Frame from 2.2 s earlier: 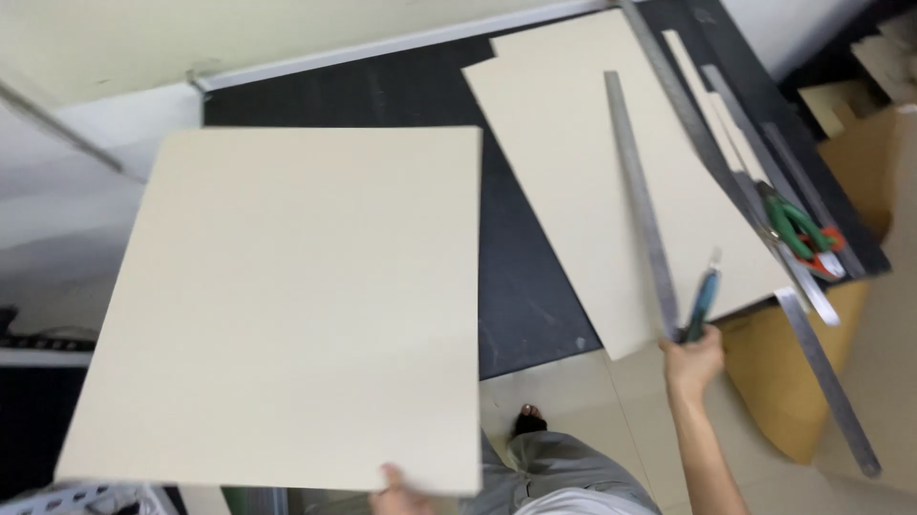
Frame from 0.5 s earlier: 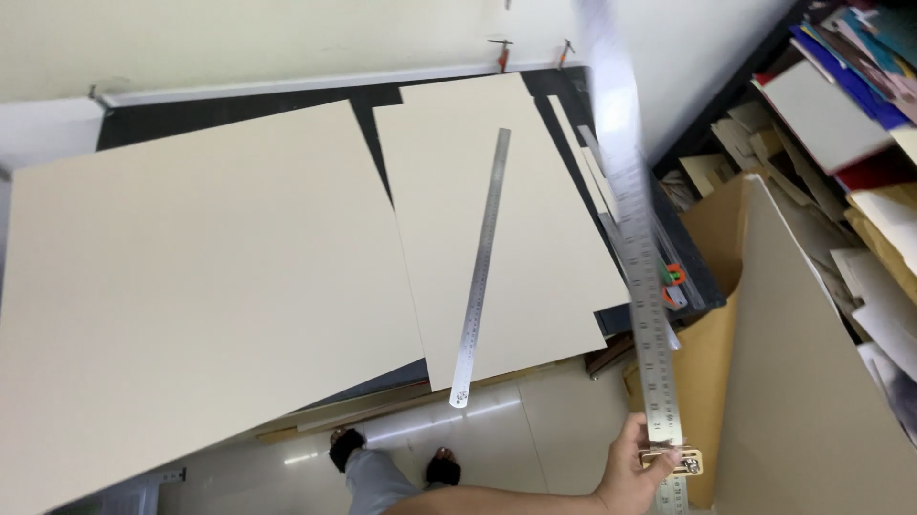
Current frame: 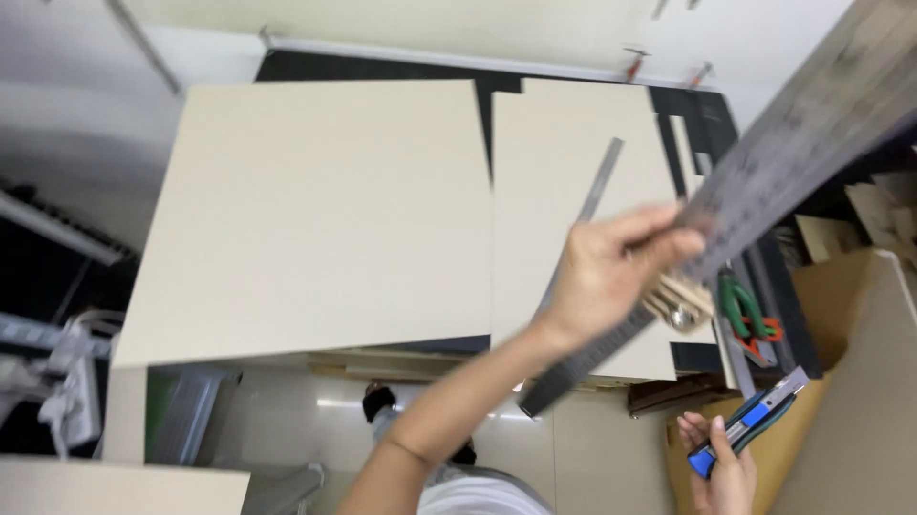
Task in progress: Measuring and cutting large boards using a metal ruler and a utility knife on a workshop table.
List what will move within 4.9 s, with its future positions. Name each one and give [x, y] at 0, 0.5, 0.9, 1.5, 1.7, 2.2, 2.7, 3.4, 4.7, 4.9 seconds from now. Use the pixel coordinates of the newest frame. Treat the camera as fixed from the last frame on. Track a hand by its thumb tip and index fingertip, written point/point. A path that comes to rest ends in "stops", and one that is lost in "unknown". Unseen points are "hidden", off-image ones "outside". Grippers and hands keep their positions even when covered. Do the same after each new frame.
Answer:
large cream square board: [322, 215] [322, 215] [322, 215] [322, 215] [322, 215] [322, 215] [335, 177] [314, 177] [311, 159] [317, 160]
long steel ruler with brass stop: [745, 200] [439, 125] [310, 137] [235, 175] [250, 167] [271, 138] [278, 135] [270, 125] [264, 85] [268, 71]
blue utility knife: [748, 422] [667, 338] [609, 346] [484, 312] [468, 279] [469, 239] [507, 132] [507, 143] stops
left hand: [689, 252]/[702, 211] [389, 125]/[332, 146] [223, 140]/[171, 147] [189, 155]/[171, 152] [200, 141]/[195, 121] [224, 102]/[214, 79] [234, 90]/[226, 78] [228, 77]/[218, 57] [416, 130]/[408, 106] [477, 139]/[464, 114]
right hand: [715, 421]/[707, 425] [641, 345]/[637, 351] [585, 339]/[580, 345] [463, 313]/[461, 322] [446, 279]/[452, 290] [448, 246]/[451, 253] [491, 149]/[501, 150] [487, 158]/[495, 161] [484, 154]/[489, 152] [487, 155]/[491, 153]

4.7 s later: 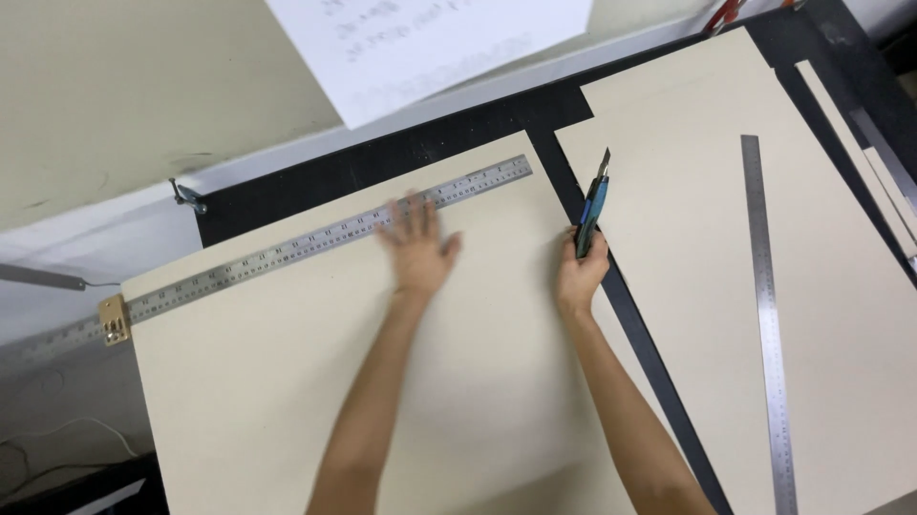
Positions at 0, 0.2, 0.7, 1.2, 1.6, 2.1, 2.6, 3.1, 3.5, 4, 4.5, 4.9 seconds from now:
large cream square board: [372, 393] [381, 395] [427, 384] [347, 253] stops
long steel ruler with brass stop: [215, 279] [221, 278] [215, 277] [215, 277] [215, 277] [215, 277] [188, 288] [242, 290] [225, 325] [200, 284] [217, 290] [217, 290]
blue utility knife: [592, 207] [600, 208] [606, 198] [575, 187] [545, 185] [567, 176] [516, 145] [521, 149] [512, 136] [518, 109] [579, 128] [567, 145]
left hand: [456, 234]/[426, 201] [544, 211]/[509, 180] [552, 197]/[513, 170] [545, 203]/[513, 176] [531, 202]/[514, 177] [531, 205]/[515, 176] [299, 226]/[305, 198] [114, 323]/[122, 331] [91, 358]/[89, 371] [404, 242]/[389, 213] [534, 171]/[516, 143] [536, 169]/[519, 144]
right hand: [570, 237]/[575, 231] [573, 234]/[578, 230] [577, 231]/[581, 228] [574, 212]/[586, 178] [558, 212]/[550, 176] [576, 189]/[568, 162] [521, 169]/[532, 159] [527, 169]/[538, 155] [523, 156]/[533, 143] [528, 123]/[531, 119] [589, 157]/[589, 117] [595, 179]/[579, 143]

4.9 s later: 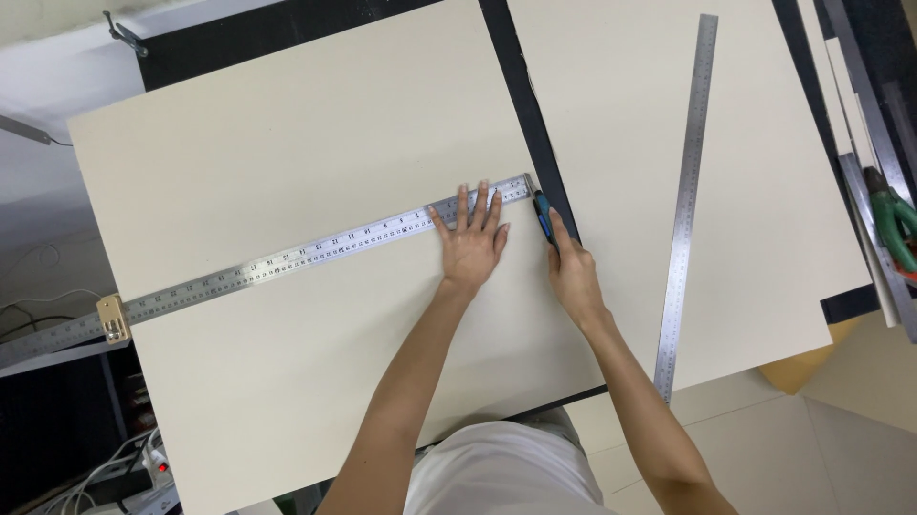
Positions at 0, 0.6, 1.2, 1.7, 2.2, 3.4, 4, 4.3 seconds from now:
long steel ruler with brass stop: [215, 285] [215, 285] [243, 267] [289, 321] [310, 422] [309, 458] [304, 467] [301, 470]
blue utility knife: [543, 213] [542, 212] [557, 185] [579, 275] [592, 377] [595, 394] [598, 391] [620, 430]
left hand: [509, 226]/[503, 195] [508, 226]/[503, 195] [409, 208]/[404, 181] [169, 348]/[165, 350] [194, 447]/[184, 447] [534, 424]/[556, 406] [539, 424]/[568, 400] [536, 421]/[576, 411]
right hand: [556, 252]/[553, 215] [558, 247]/[548, 211] [562, 209]/[572, 197] [577, 301]/[592, 295] [589, 404]/[601, 384] [593, 417]/[601, 399] [592, 411]/[596, 394] [615, 450]/[630, 427]

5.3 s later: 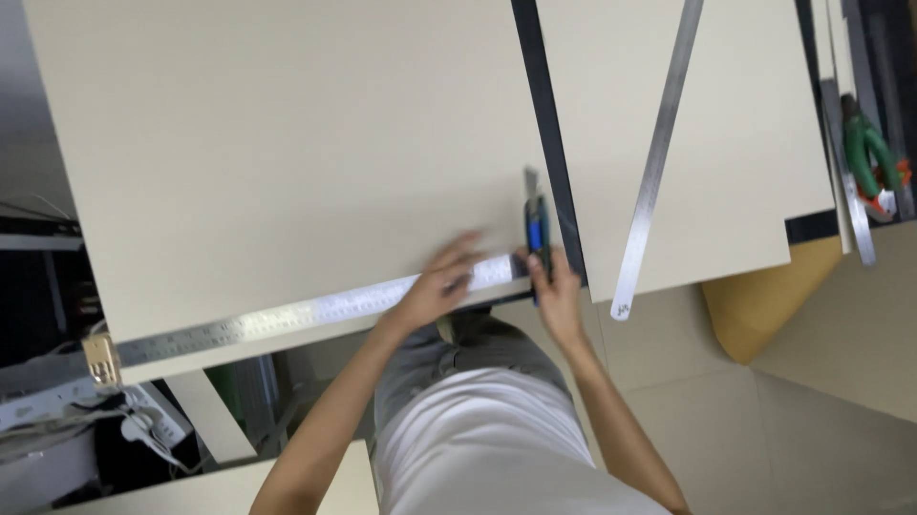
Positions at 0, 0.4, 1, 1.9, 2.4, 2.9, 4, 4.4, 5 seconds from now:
large cream square board: [294, 122] [294, 122] [294, 122] [294, 122] [294, 122] [306, 147] [238, 85] stops
long steel ruler with brass stop: [208, 336] [213, 337] [160, 221] [731, 86] [780, 85] [776, 72] stops
shorter steel ruler: [666, 114] [666, 114] [666, 114] [666, 114] [666, 114] [666, 122] [435, 33] outside outside
blue utility knife: [536, 229] [539, 236] [600, 271] [685, 318] [724, 269] [640, 251] [526, 200] [490, 94] [483, 91]
left hand: [473, 282]/[490, 256] [126, 291]/[125, 311] [29, 201]/[19, 239] [705, 134]/[727, 139] [579, 277]/[594, 248] [558, 291]/[580, 259] [438, 88]/[437, 52] [451, 66]/outside [449, 71]/outside
right hand: [532, 257]/[527, 250] [529, 261]/[525, 248] [577, 285]/[573, 276] [663, 326]/[664, 311] [695, 291]/[722, 288] [611, 275]/[639, 276] [506, 229]/[527, 215] [494, 129]/[499, 91] [491, 139]/[486, 94]

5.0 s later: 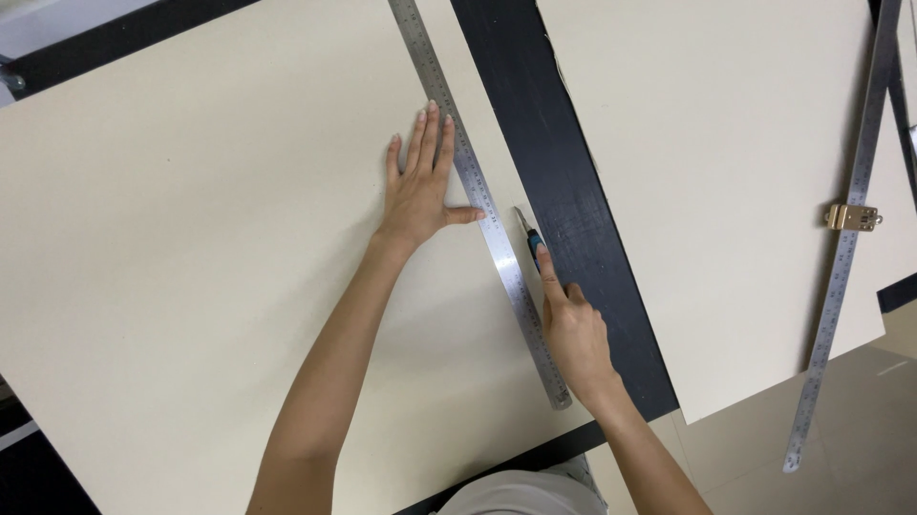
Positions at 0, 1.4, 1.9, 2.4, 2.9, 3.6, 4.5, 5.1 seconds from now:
shorter steel ruler: [477, 193] [492, 145] [468, 168] [455, 191] stops
blue utility knife: [534, 246] [537, 259] [549, 214] outside [506, 177] outside [536, 167] [494, 124]
left hand: [485, 220]/[452, 122] [494, 207]/[456, 105] stops
right hand: [555, 302]/[540, 252] [557, 308]/[535, 254] [572, 248]/[540, 211] [446, 23]/outside [533, 222]/[513, 182] [456, 26]/outside [558, 201]/[534, 165] [440, 9]/outside

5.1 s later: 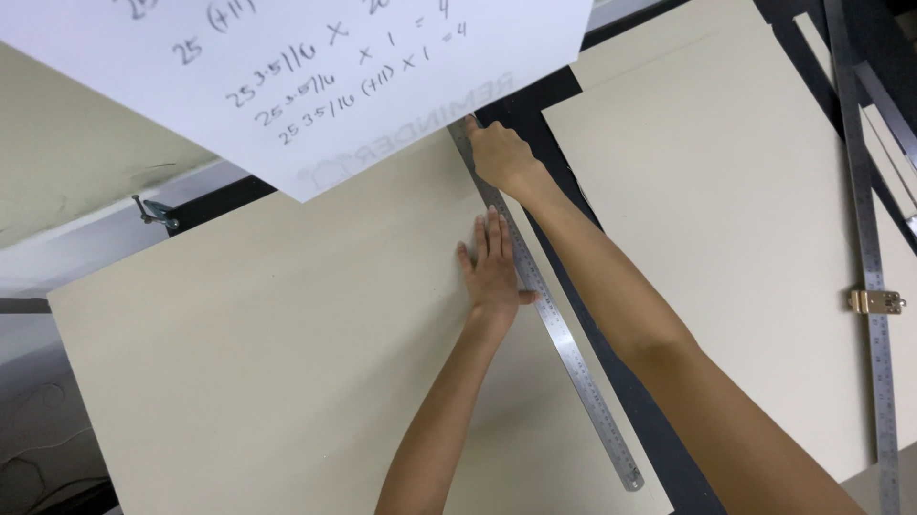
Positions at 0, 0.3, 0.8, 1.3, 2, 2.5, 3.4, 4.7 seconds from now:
shorter steel ruler: [542, 298] [542, 298] [542, 298] [542, 298] [575, 326] [659, 507] [650, 487] [603, 441]
blue utility knife: [539, 233] [521, 219] [481, 126] [483, 153] [596, 357] [667, 484] outside [675, 468]
left hand: [537, 299]/[502, 220] [534, 300]/[504, 219] [534, 298]/[501, 218] [533, 297]/[500, 219] [542, 321]/[511, 239] [606, 485]/[568, 393] [619, 482]/[583, 393] [618, 480]/[578, 391]
right hand: [488, 151]/[470, 124] [544, 245]/[518, 217] [493, 147]/[479, 115] [503, 180]/[481, 152] [628, 411]/[599, 365] outside/[666, 473] outside outside/[673, 463]

